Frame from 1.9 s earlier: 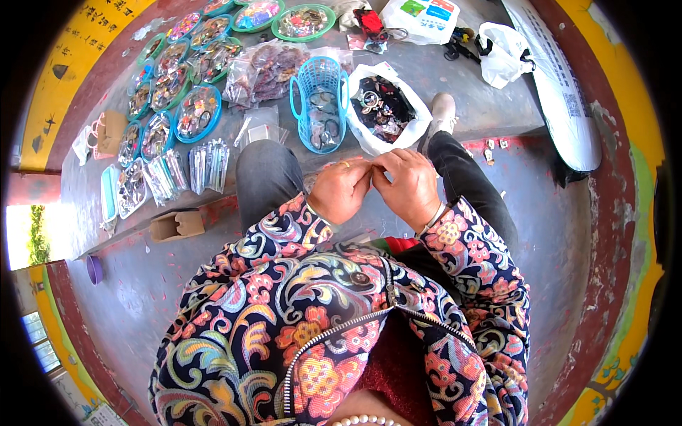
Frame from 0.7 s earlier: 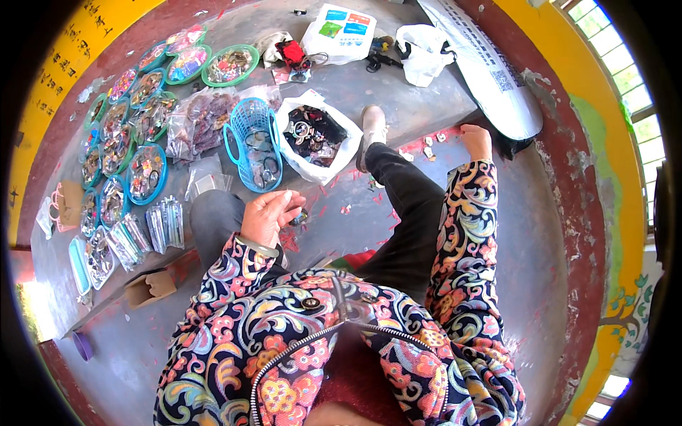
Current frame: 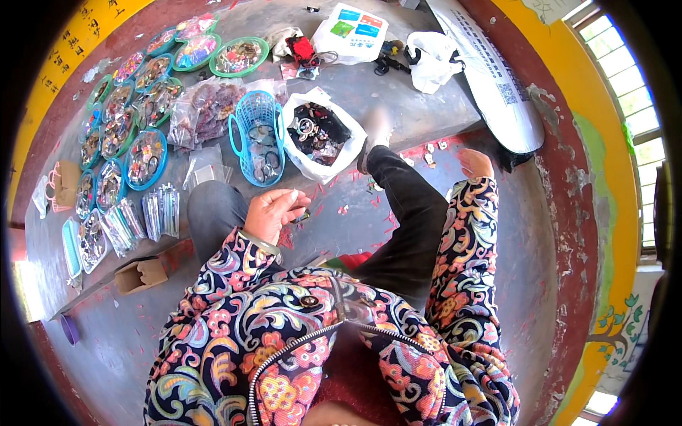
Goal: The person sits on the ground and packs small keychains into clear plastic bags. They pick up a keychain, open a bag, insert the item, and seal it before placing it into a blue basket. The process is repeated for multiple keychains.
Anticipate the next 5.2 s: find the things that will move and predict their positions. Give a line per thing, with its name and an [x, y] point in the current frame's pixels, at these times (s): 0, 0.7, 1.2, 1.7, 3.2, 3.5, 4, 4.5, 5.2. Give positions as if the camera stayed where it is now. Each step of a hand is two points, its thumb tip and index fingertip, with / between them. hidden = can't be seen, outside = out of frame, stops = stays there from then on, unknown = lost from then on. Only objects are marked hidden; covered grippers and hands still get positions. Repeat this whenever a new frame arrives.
small clear bag with black ring keychain: [300, 214] [317, 207] [328, 199] [327, 195] [325, 206] [324, 202] [317, 196] [321, 207] [319, 216]
left hand: [292, 193]/[303, 196] [295, 179]/[309, 183] [296, 169]/[310, 169] [310, 178]/[318, 177] [302, 185]/[311, 178] [302, 177]/[313, 171] [309, 183]/[315, 181] stops
right hand: [464, 155]/[460, 153] [462, 129]/[454, 130] [334, 178]/[331, 177] [336, 175]/[334, 176] [339, 181]/[328, 182] [338, 182]/[328, 183] [336, 176]/[329, 167] [330, 191]/[332, 191] [329, 189]/[331, 196]

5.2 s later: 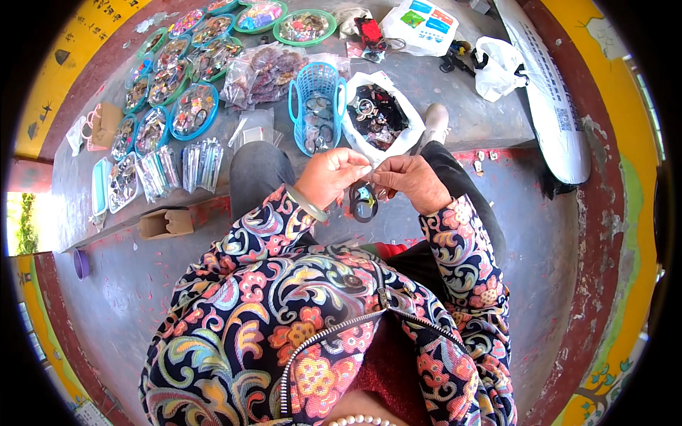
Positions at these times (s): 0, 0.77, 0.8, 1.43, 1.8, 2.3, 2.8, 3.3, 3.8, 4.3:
small clear bag with black ring keychain: [363, 198] [362, 158] [364, 159] [369, 168] [374, 179] [375, 174] [373, 172] [378, 179] [379, 187] [373, 178]
left hand: [362, 164]/[367, 166] [351, 155]/[355, 155] [353, 159]/[357, 157] [363, 168]/[366, 166] [365, 176]/[367, 170] [372, 187]/[376, 176] [370, 183]/[377, 175] [375, 182]/[382, 180] [379, 189]/[383, 187] [362, 163]/[375, 172]
right hand: [378, 173]/[378, 180] [379, 168]/[378, 162] [379, 169]/[377, 162] [378, 174]/[375, 166] [384, 165]/[379, 161] [393, 155]/[387, 155] [390, 154]/[385, 151] [387, 160]/[382, 159] [379, 166]/[374, 167] [387, 159]/[382, 160]

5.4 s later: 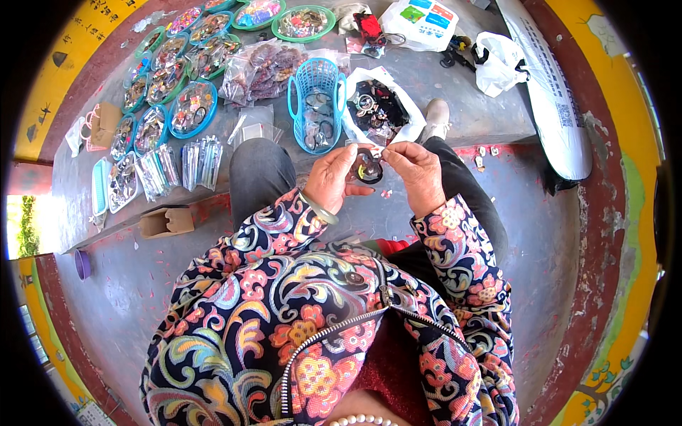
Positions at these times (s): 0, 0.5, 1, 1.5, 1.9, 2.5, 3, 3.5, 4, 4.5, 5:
small clear bag with black ring keychain: [368, 167] [373, 173] [375, 168] [377, 166] [373, 149] [372, 149] [363, 150] [303, 102] hidden hidden hidden
left hand: [349, 147]/[370, 149] [357, 151]/[375, 157] [374, 172]/[379, 172] [378, 180]/[382, 177] [351, 163]/[359, 148] [340, 146]/[353, 139] [355, 157]/[361, 155] [305, 107]/[307, 101] [321, 133]/[311, 125] [213, 128]/[220, 128] [227, 185]/[232, 191]
right hand: [387, 154]/[385, 154] [389, 151]/[378, 148] [397, 145]/[386, 145] [400, 143]/[390, 143] [411, 134]/[388, 134] [391, 151]/[385, 147] [386, 158]/[379, 155] [394, 170]/[385, 171] [387, 178]/[379, 179] [394, 174]/[387, 174] [494, 155]/[488, 155]

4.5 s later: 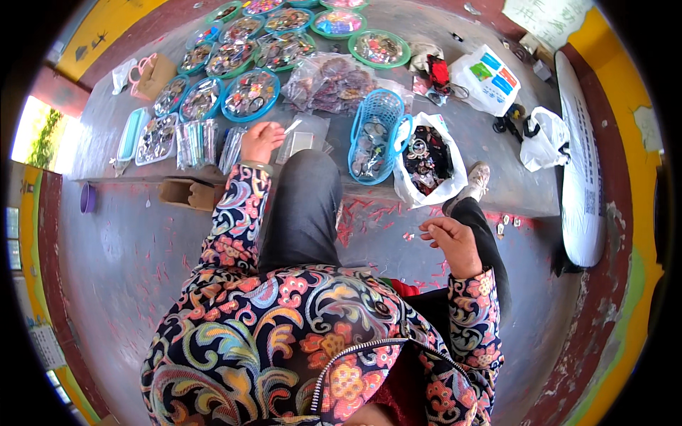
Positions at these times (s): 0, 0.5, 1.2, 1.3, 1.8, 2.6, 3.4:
stack of small clear plastic bags with red strip: [300, 143] [300, 143] [300, 143] [300, 143] [304, 136] [426, 228] [424, 238]
left hand: [273, 124]/[279, 126] [262, 181]/[265, 188] [304, 158]/[290, 158] [305, 157]/[291, 156] [304, 146]/[295, 142] [417, 235]/[423, 221] [414, 243]/[420, 231]
right hand: [434, 228]/[427, 226] [523, 234]/[517, 232] [507, 234]/[501, 236] [505, 233]/[499, 236] [499, 235]/[494, 238] [434, 226]/[446, 210] [441, 224]/[446, 217]

